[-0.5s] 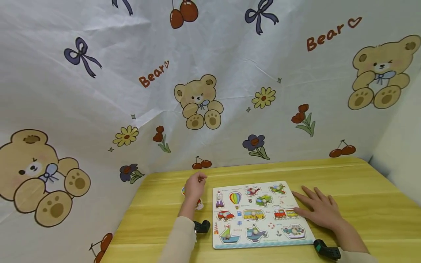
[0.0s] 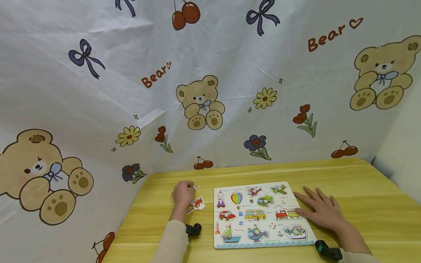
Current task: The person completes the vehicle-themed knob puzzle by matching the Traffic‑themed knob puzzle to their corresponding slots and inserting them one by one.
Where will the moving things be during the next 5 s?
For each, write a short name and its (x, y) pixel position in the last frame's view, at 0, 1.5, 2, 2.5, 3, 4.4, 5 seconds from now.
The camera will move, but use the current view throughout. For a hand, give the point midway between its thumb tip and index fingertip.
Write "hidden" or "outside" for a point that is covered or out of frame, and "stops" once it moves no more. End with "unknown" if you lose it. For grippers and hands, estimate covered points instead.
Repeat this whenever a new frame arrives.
hot-air balloon puzzle piece: (191, 187) (190, 189) (202, 178) (230, 188) (237, 197) stops
left hand: (196, 186) (191, 189) (205, 178) (233, 189) (240, 199) (221, 186) (197, 199)

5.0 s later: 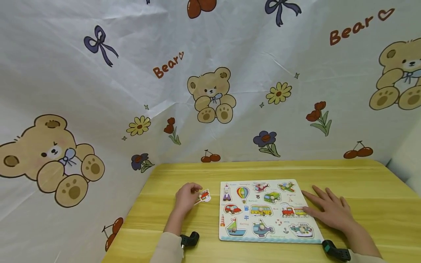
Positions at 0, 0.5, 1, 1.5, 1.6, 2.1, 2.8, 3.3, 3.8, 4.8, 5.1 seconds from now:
red and yellow train puzzle piece: (202, 197) (203, 197) (203, 197) (203, 196) (203, 196) (203, 198) (205, 194) (220, 185) (256, 186) (290, 196) (294, 206)
left hand: (204, 192) (204, 197) (204, 198) (204, 198) (204, 198) (206, 197) (207, 196) (224, 188) (259, 189) (292, 199) (298, 206)

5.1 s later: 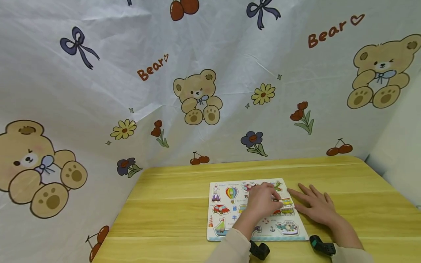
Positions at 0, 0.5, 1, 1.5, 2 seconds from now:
left hand: (285, 204) (287, 211) (285, 212) (286, 209) (256, 186)

